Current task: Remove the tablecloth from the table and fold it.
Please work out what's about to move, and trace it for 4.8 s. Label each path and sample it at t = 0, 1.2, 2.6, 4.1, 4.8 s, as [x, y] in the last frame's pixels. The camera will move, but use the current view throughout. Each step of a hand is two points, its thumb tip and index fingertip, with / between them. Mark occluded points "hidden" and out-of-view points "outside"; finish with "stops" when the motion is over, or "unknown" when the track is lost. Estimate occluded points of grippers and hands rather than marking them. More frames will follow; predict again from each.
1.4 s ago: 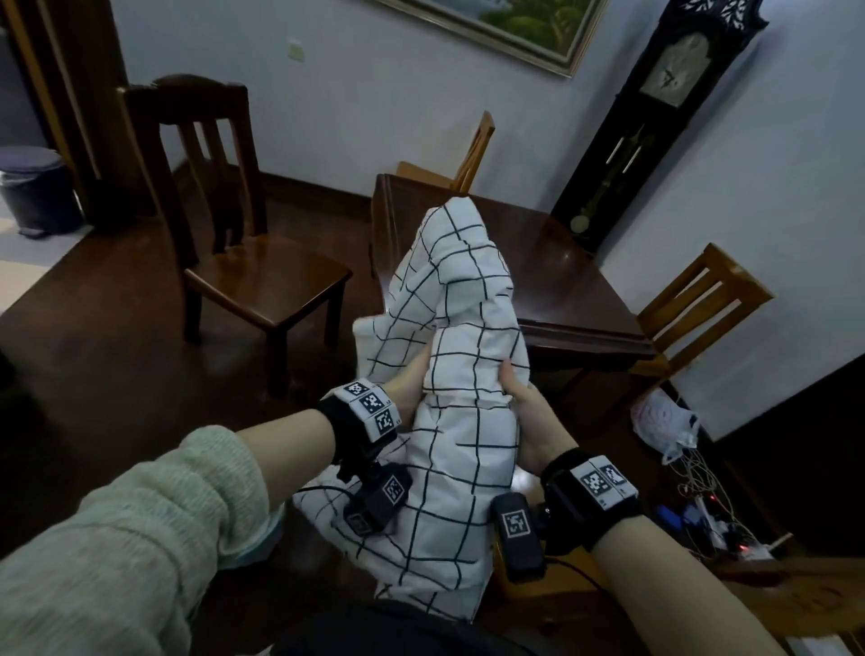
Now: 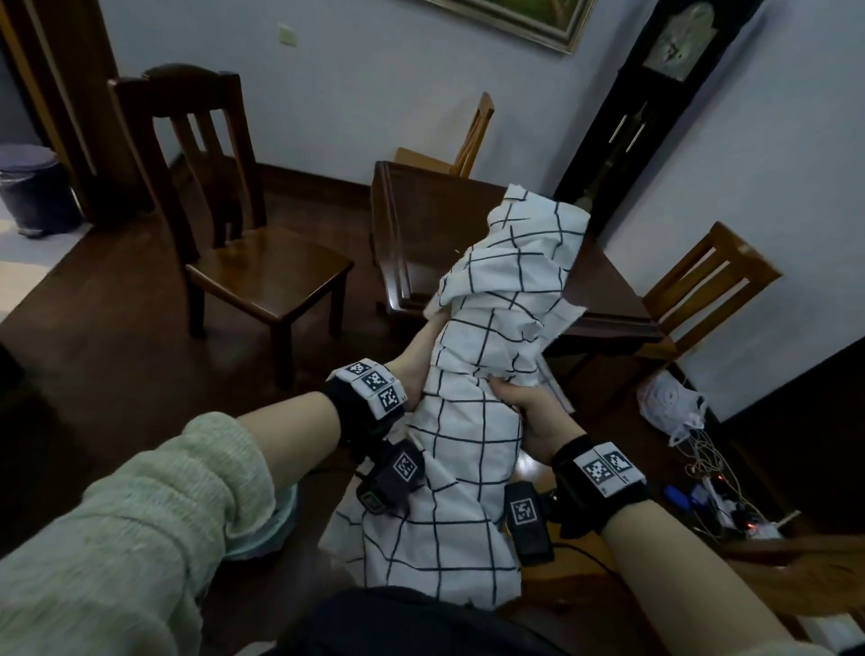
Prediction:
white checked tablecloth: [473, 392] [429, 300] [441, 397] [399, 384] [210, 593]
left hand: [454, 302]/[488, 337] [417, 261]/[411, 271] [396, 260]/[380, 244] [332, 339]/[310, 337] [53, 632]/outside
right hand: [477, 384]/[470, 359] [504, 497]/[509, 474] [462, 434]/[465, 385] [420, 401]/[412, 375] [278, 546]/[234, 548]

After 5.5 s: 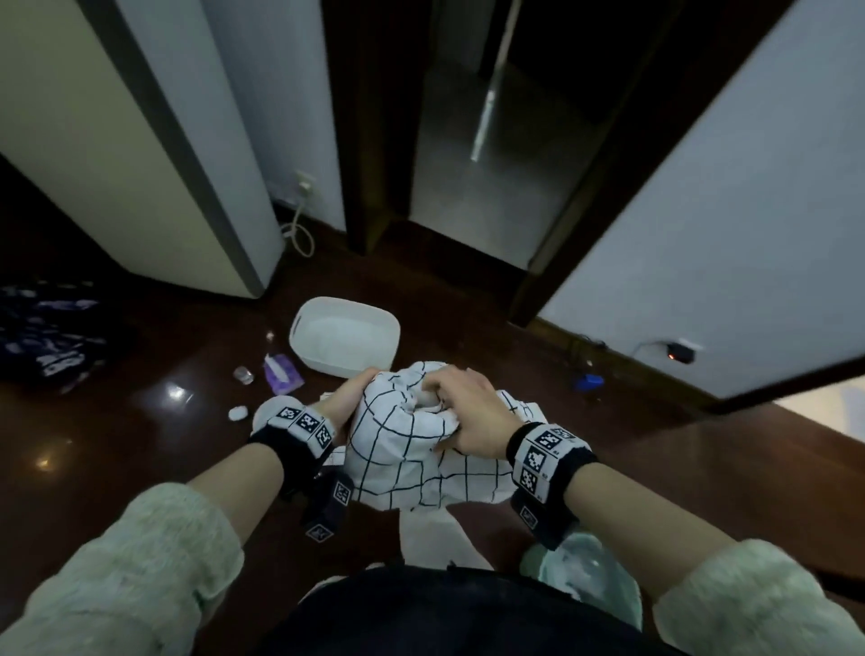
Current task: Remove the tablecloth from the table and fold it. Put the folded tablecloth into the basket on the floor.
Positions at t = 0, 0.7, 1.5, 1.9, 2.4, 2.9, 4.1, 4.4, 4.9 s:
white checked tablecloth: [412, 440] [331, 300] [337, 311] [344, 331] [335, 334] stops
white checked tablecloth: [372, 445] [372, 445] [372, 445] [372, 445] [372, 445] [375, 440] [355, 435] [350, 391] [448, 327]
left hand: [390, 371]/[407, 394] [321, 303]/[311, 297] [317, 304]/[312, 306] [313, 323]/[306, 315] [322, 351]/[327, 353] [342, 395]/[340, 384] [307, 371]/[312, 372] [281, 348]/[283, 352] [362, 299]/[360, 311]
right hand: [433, 437]/[419, 388] [356, 297]/[380, 268] [350, 311]/[347, 316] [342, 341]/[347, 346] [375, 341]/[391, 337] [395, 398]/[400, 390] [361, 409]/[360, 407] [358, 368]/[363, 365] [464, 304]/[470, 295]

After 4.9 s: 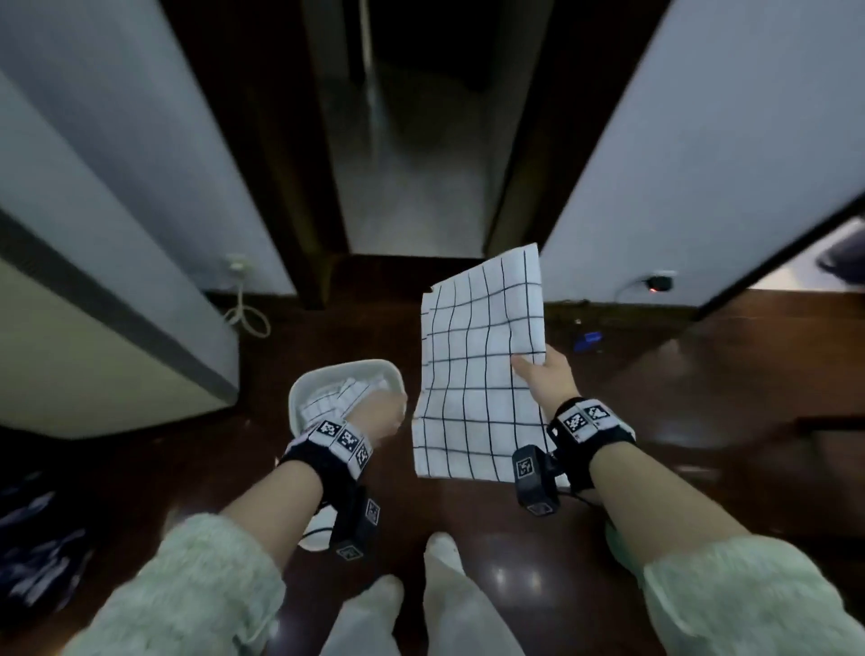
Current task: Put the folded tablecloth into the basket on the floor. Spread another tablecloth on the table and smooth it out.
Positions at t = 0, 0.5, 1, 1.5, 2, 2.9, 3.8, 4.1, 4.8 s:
white checked tablecloth: [482, 372] [797, 622] outside outside outside hidden outside outside hidden
left hand: [404, 396]/[407, 409] [603, 438]/[593, 474] outside outside outside unknown
right hand: [515, 358]/[513, 344] [794, 524]/[785, 497] outside outside outside unknown

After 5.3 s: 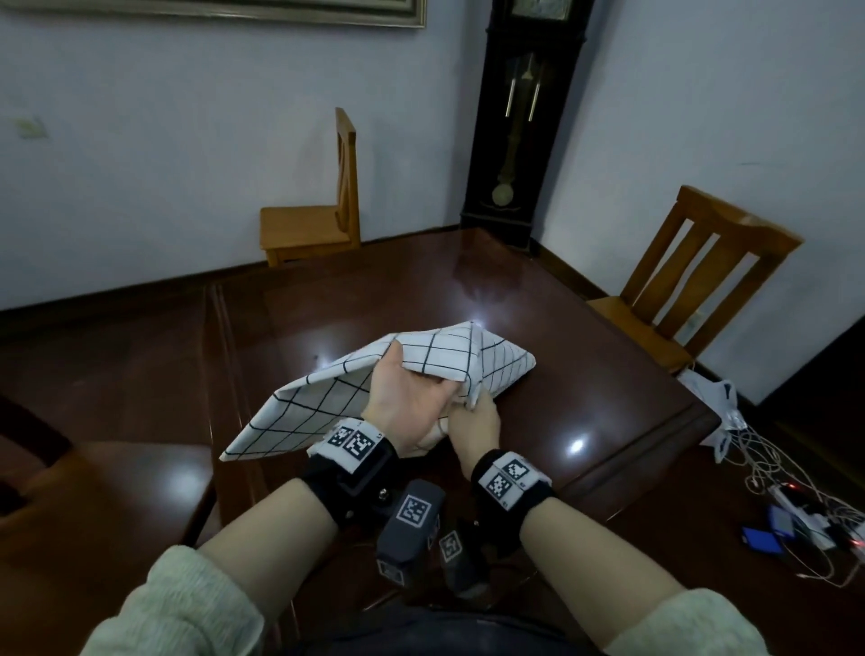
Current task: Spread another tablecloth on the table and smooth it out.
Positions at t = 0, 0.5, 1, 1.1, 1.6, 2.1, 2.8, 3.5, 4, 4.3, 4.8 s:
white checked tablecloth: [412, 358] [396, 326] [410, 309] [398, 347] [441, 408] [440, 407] [448, 397] [455, 386] [431, 415] [431, 412] [411, 410]
left hand: [407, 337]/[449, 340] [359, 262]/[369, 276] [337, 280]/[318, 280] [317, 351]/[306, 356] [383, 456]/[373, 431] [441, 506]/[422, 458] [418, 465]/[420, 427] [448, 394]/[451, 419] [383, 459]/[381, 466] [407, 439]/[378, 437] [467, 413]/[433, 432]
right hand: [450, 400]/[450, 387] [562, 326]/[550, 319] [555, 355]/[533, 329] [510, 423]/[488, 407] [496, 483]/[491, 464] [554, 473]/[562, 456] [580, 416]/[597, 405] [443, 435]/[445, 444] [564, 430]/[564, 427] [536, 416]/[538, 429] [470, 449]/[465, 450]

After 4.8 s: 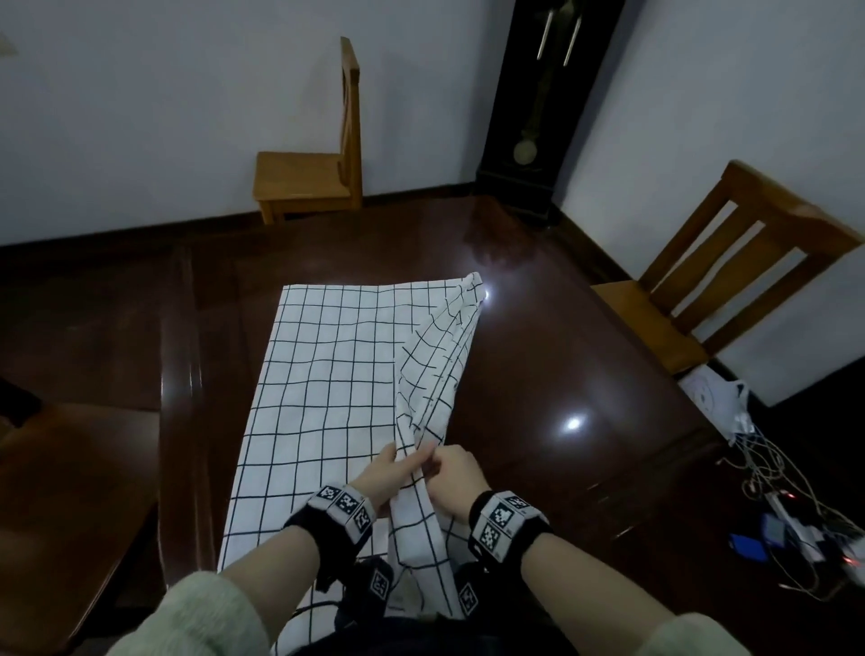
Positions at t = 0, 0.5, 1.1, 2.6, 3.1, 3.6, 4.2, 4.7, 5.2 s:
white checked tablecloth: [372, 426] [367, 415] [360, 421] [428, 391] [421, 391] [406, 397] [392, 406] [383, 414] [383, 409]
left hand: [434, 437]/[400, 446] [410, 436]/[412, 452] [388, 448]/[387, 462] [373, 428]/[361, 432] [347, 438]/[336, 448] [170, 378]/[154, 393] [360, 523]/[339, 456] [337, 526]/[356, 493] [152, 442]/[123, 438]
right hand: [434, 478]/[426, 483] [414, 445]/[424, 471] [440, 424]/[450, 442] [381, 462]/[376, 456] [406, 414]/[413, 420] [598, 353]/[609, 343] [421, 471]/[431, 429] [439, 494]/[431, 476] [598, 398]/[604, 386]

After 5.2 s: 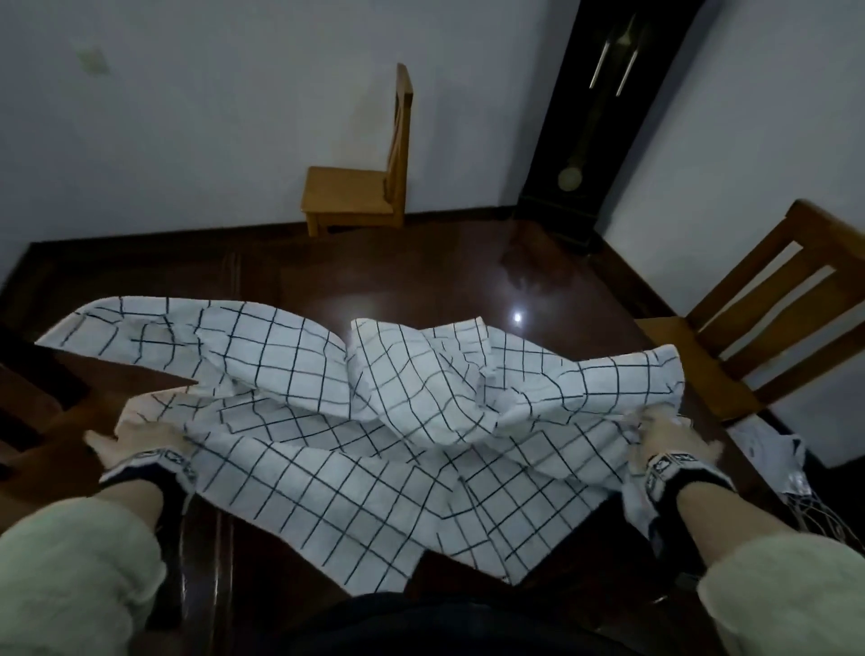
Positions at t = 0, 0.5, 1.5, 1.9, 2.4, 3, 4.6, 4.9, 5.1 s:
white checked tablecloth: [412, 433] [421, 449] [408, 435] [415, 442] [431, 438] [431, 446] [437, 422] [436, 390] [444, 389]
left hand: [186, 442]/[160, 435] [404, 535]/[392, 479] [367, 517]/[364, 476] [385, 582]/[385, 535] [301, 535]/[311, 520] [358, 562]/[370, 550] [375, 355]/[353, 302] [338, 339]/[313, 294] [387, 371]/[383, 327]
right hand: [641, 445]/[648, 432] [471, 519]/[485, 515] [463, 434]/[468, 435] [517, 531]/[477, 481] [638, 383]/[642, 346] [455, 611]/[458, 555] [593, 400]/[589, 371] [633, 343]/[638, 316] [579, 375]/[579, 358]

